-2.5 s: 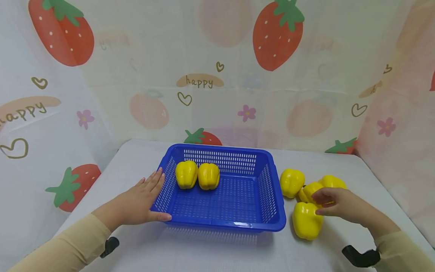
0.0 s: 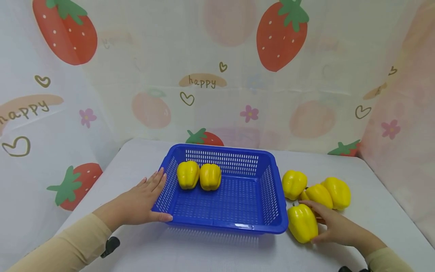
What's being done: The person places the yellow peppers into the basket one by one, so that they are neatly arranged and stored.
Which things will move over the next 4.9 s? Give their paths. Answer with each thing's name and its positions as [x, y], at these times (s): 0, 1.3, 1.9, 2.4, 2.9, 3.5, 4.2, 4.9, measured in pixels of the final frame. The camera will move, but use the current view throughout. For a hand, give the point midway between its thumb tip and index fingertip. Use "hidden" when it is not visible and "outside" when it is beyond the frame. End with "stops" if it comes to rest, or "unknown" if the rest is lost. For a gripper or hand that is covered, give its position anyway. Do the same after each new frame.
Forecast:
yellow bell pepper: [302, 224] [316, 199] [304, 182] [291, 175] [277, 168] [261, 164] [246, 162] [236, 163]
right hand: [295, 214] [308, 193] [299, 177] [286, 169] [273, 164] [258, 160] [243, 159] [233, 160]

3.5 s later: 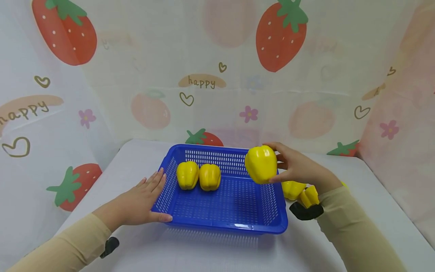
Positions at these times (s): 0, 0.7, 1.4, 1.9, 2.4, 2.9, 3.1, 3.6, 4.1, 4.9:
yellow bell pepper: [261, 164] [245, 163] [235, 163] [235, 166] [232, 171] [232, 175] [232, 177] [232, 178] stops
right hand: [258, 160] [242, 159] [233, 160] [232, 163] [230, 168] [231, 170] [231, 172] stops

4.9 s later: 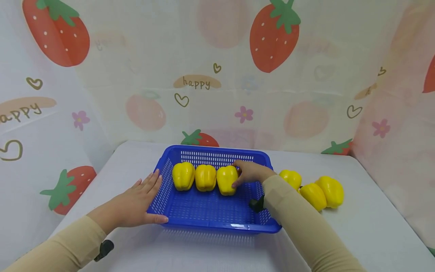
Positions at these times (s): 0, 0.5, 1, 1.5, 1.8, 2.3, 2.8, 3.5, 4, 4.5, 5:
right hand: [227, 174] [230, 168] [237, 156] [257, 148] [269, 148] [287, 148] [305, 154] [323, 170] [325, 176] [325, 181] [322, 183]

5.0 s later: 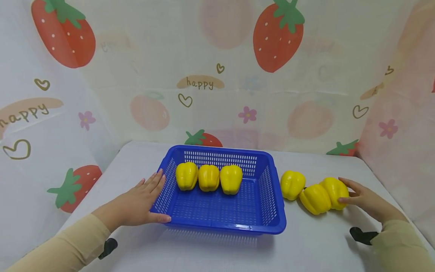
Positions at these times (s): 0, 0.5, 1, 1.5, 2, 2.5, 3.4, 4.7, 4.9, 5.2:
yellow bell pepper: [335, 193] [336, 193] [336, 194] [337, 192] [342, 188] [340, 179] [317, 167] [257, 161] [247, 163] [232, 166]
right hand: [327, 185] [326, 188] [325, 189] [328, 188] [333, 184] [331, 177] [310, 164] [253, 158] [244, 160] [231, 163]

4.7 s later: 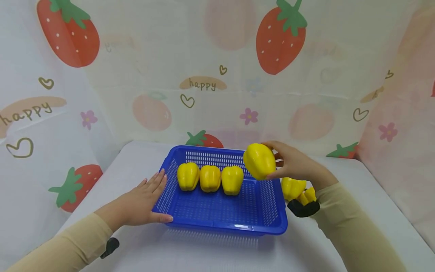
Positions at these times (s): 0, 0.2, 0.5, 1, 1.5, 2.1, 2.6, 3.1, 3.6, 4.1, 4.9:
yellow bell pepper: [260, 162] [250, 163] [235, 166] [219, 171] [207, 177] [200, 186] [196, 192] [191, 201] [190, 203] [189, 205] [184, 204]
right hand: [255, 159] [246, 161] [232, 163] [217, 167] [206, 172] [199, 179] [195, 186] [190, 193] [189, 195] [190, 198] [191, 194]

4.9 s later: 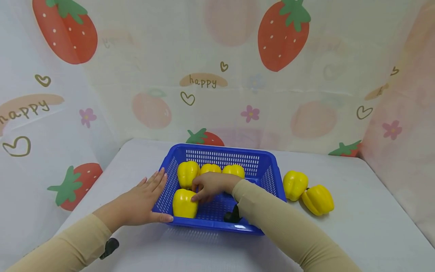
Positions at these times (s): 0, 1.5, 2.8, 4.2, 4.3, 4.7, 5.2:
right hand: [192, 194] [192, 188] [225, 172] [289, 172] [293, 173] [306, 177] [312, 182]

